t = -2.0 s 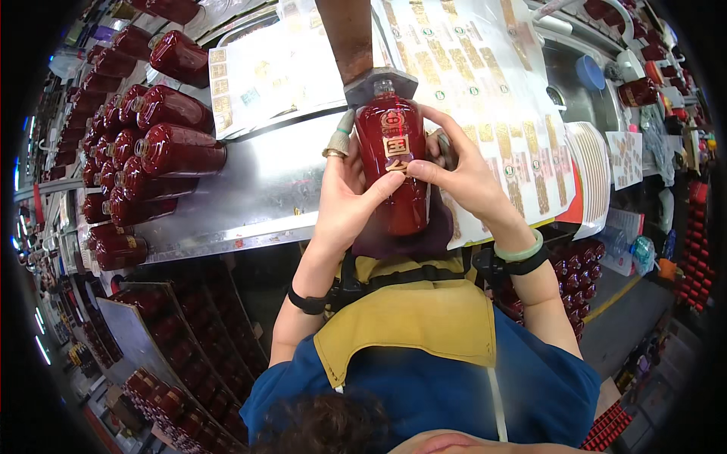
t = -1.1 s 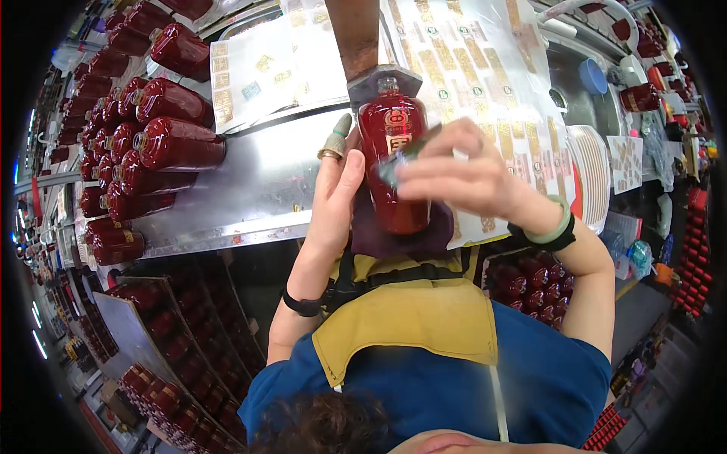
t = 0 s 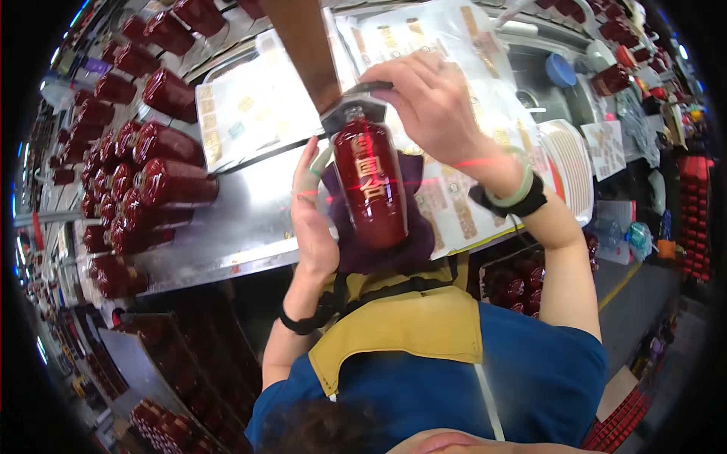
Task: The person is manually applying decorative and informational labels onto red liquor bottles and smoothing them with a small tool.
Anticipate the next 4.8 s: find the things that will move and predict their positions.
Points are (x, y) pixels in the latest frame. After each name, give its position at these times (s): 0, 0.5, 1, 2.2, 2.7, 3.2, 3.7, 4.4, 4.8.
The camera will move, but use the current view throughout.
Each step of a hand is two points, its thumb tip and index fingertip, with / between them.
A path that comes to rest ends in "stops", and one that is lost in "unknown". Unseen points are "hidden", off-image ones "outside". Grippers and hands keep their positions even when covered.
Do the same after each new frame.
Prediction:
small dark green scraper: (369, 89) (496, 111) (478, 130) (501, 82) (500, 99) (499, 129) (454, 206) (437, 194) (442, 193)
gold band label with round green emblem: (472, 100) (472, 100) (472, 100) (479, 83) (515, 96) (458, 150) (384, 238) (374, 214) (376, 212)
left hand: (313, 213)/(338, 154) (341, 181)/(320, 133) (317, 188)/(310, 139) (310, 195)/(304, 148) (394, 256)/(326, 168) (394, 237)/(344, 168) (364, 234)/(368, 205) (347, 206)/(344, 189) (344, 207)/(340, 190)
right hand: (384, 91)/(373, 79) (488, 118)/(478, 105) (483, 131)/(474, 116) (480, 101)/(497, 92) (519, 101)/(524, 98) (469, 133)/(474, 135) (410, 222)/(412, 214) (404, 203)/(414, 197) (410, 198)/(417, 194)

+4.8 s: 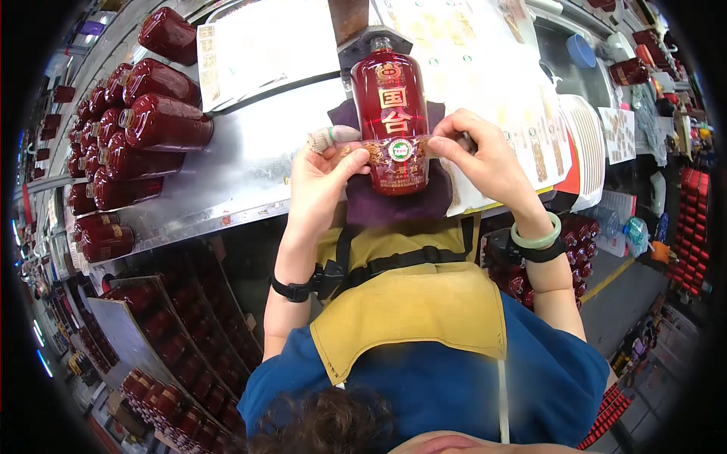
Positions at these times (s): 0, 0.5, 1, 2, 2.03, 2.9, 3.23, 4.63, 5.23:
small dark green scraper: (466, 143) (464, 142) (461, 141) (462, 141) (462, 142) (467, 136) (456, 139) (446, 146) (454, 140)
left hand: (357, 149)/(353, 131) (360, 149)/(354, 133) (361, 150)/(356, 131) (361, 149)/(354, 132) (362, 149)/(355, 132) (365, 151)/(355, 128) (362, 151)/(353, 129) (372, 153)/(359, 118) (375, 155)/(359, 117)
right hand: (432, 145)/(438, 143) (429, 140)/(436, 140) (429, 139)/(435, 140) (427, 141)/(435, 140) (428, 141)/(435, 140) (450, 126)/(455, 107) (457, 132)/(449, 118) (420, 175)/(426, 112) (444, 136)/(442, 106)

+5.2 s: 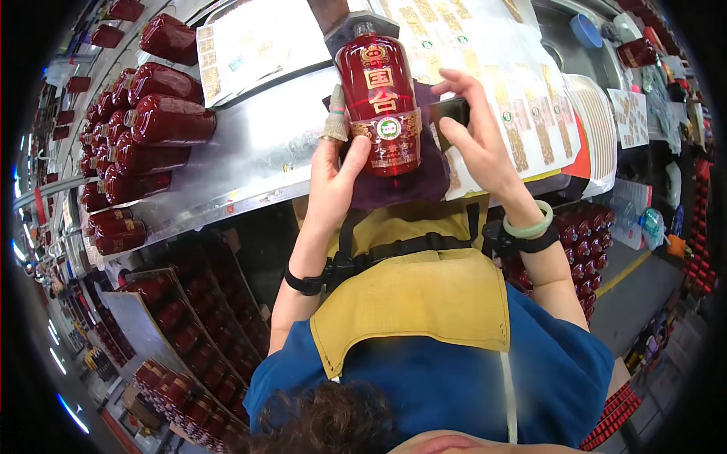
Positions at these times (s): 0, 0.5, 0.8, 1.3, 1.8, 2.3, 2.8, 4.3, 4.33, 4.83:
small dark green scraper: (448, 120) (422, 137) (424, 136) (470, 121) (439, 124) (438, 128) (434, 120) (434, 130) stops
left hand: (367, 138)/(352, 103) (366, 213)/(356, 123) (404, 197)/(355, 130) (396, 171)/(355, 116) (389, 170)/(359, 124) (412, 180)/(399, 124) (393, 161)/(340, 101) (400, 127)/(342, 87) (400, 127)/(342, 87) (389, 127)/(344, 87)
right hand: (437, 117)/(434, 87) (426, 190)/(412, 178) (438, 164)/(428, 160) (430, 121)/(438, 90) (399, 130)/(406, 95) (437, 107)/(429, 85) (437, 109)/(438, 94) (438, 114)/(436, 102) stops

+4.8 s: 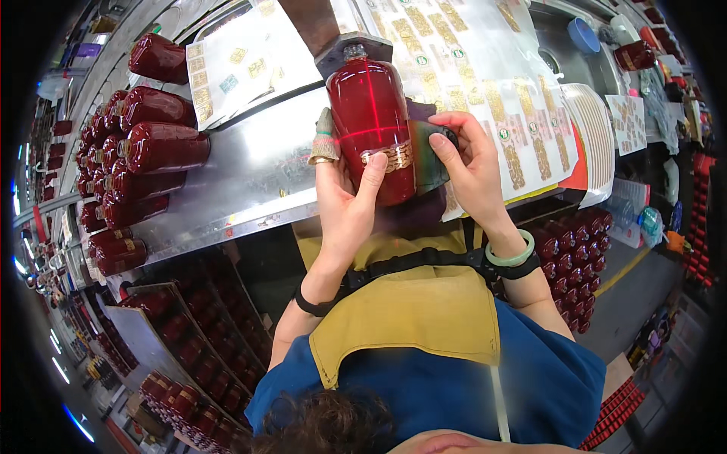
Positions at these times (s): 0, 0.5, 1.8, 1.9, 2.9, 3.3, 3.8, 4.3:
red liquor bottle: (373, 131) (371, 128) (374, 129) (375, 128) (377, 123) (371, 128) (375, 126) (353, 109)
small dark green scraper: (431, 153) (411, 162) (369, 114) (379, 102) (380, 139) (380, 153) (373, 196) (363, 161)
gold band label with round green emblem: (387, 158) (379, 161) (390, 156) (391, 156) (389, 153) (367, 160) (382, 158) hidden
left hand: (383, 154)/(337, 110) (346, 149)/(335, 113) (393, 190)/(322, 137) (393, 189)/(324, 136) (394, 192)/(328, 128) (396, 191)/(326, 129) (397, 185)/(342, 126) (377, 184)/(327, 127)
right hand: (433, 137)/(432, 122) (410, 150)/(412, 134) (388, 163)/(379, 154) (392, 158)/(382, 151) (394, 194)/(381, 191) (403, 156)/(395, 151) (404, 200)/(393, 203) (383, 194)/(377, 188)

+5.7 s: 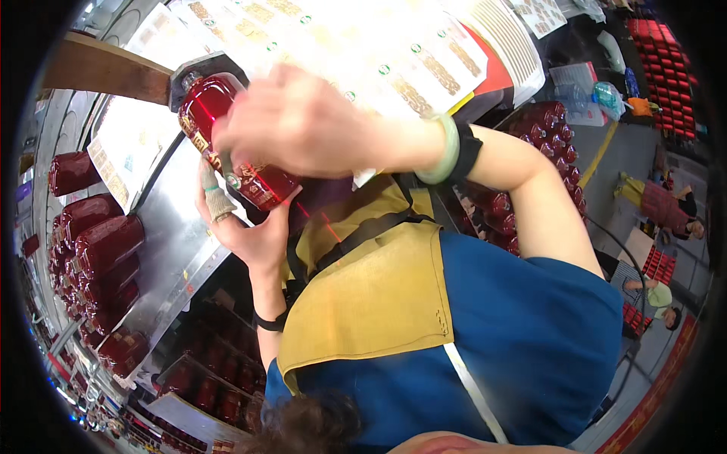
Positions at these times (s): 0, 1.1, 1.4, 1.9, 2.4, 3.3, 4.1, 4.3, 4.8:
red liquor bottle: (233, 138) (239, 137) (245, 135) (245, 136) (248, 134) (248, 135) (242, 135) (240, 136) (246, 135)
small dark green scraper: (227, 162) (266, 233) (268, 230) (269, 89) (264, 133) (252, 110) (304, 108) (290, 141) (294, 158)
gold band label with round green emblem: (235, 179) (258, 161) (256, 167) (252, 171) (259, 165) (267, 156) (261, 158) (262, 157) (266, 154)
left hand: (289, 183)/(208, 159) (280, 182)/(208, 156) (286, 188)/(218, 158) (283, 186)/(265, 151) (289, 181)/(218, 145) (279, 188)/(232, 161) (280, 192)/(272, 166) (278, 199)/(263, 185) (277, 201)/(242, 185)
right hand: (253, 161)/(242, 154) (287, 193)/(271, 201) (296, 192)/(278, 197) (279, 93)/(265, 78) (296, 165)/(270, 164) (267, 122)/(252, 105) (300, 98)/(300, 74) (285, 129)/(289, 104) (319, 158)/(305, 154)

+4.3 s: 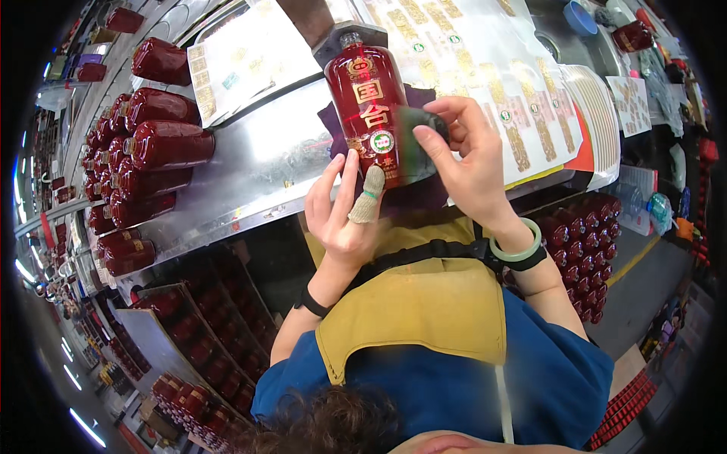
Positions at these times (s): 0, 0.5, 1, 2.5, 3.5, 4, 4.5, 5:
small dark green scraper: (419, 141) (417, 156) (392, 193) (395, 160) (459, 108) (420, 179) (417, 186) (452, 121)
square gold character label: hidden hidden hidden hidden hidden (274, 75) (271, 81) (375, 113)
left hand: (376, 185)/(375, 167) (368, 185)/(350, 157) (390, 172)/(357, 132) (385, 171)/(351, 129) (279, 95)/(246, 75) (265, 98)/(266, 85) (267, 96)/(271, 70) (380, 134)/(346, 73)
right hand: (420, 128)/(431, 110) (435, 167)/(431, 158) (416, 191)/(410, 184) (424, 176)/(409, 166) (471, 95)/(454, 81) (405, 179)/(376, 161) (413, 176)/(378, 163) (416, 121)/(421, 93)

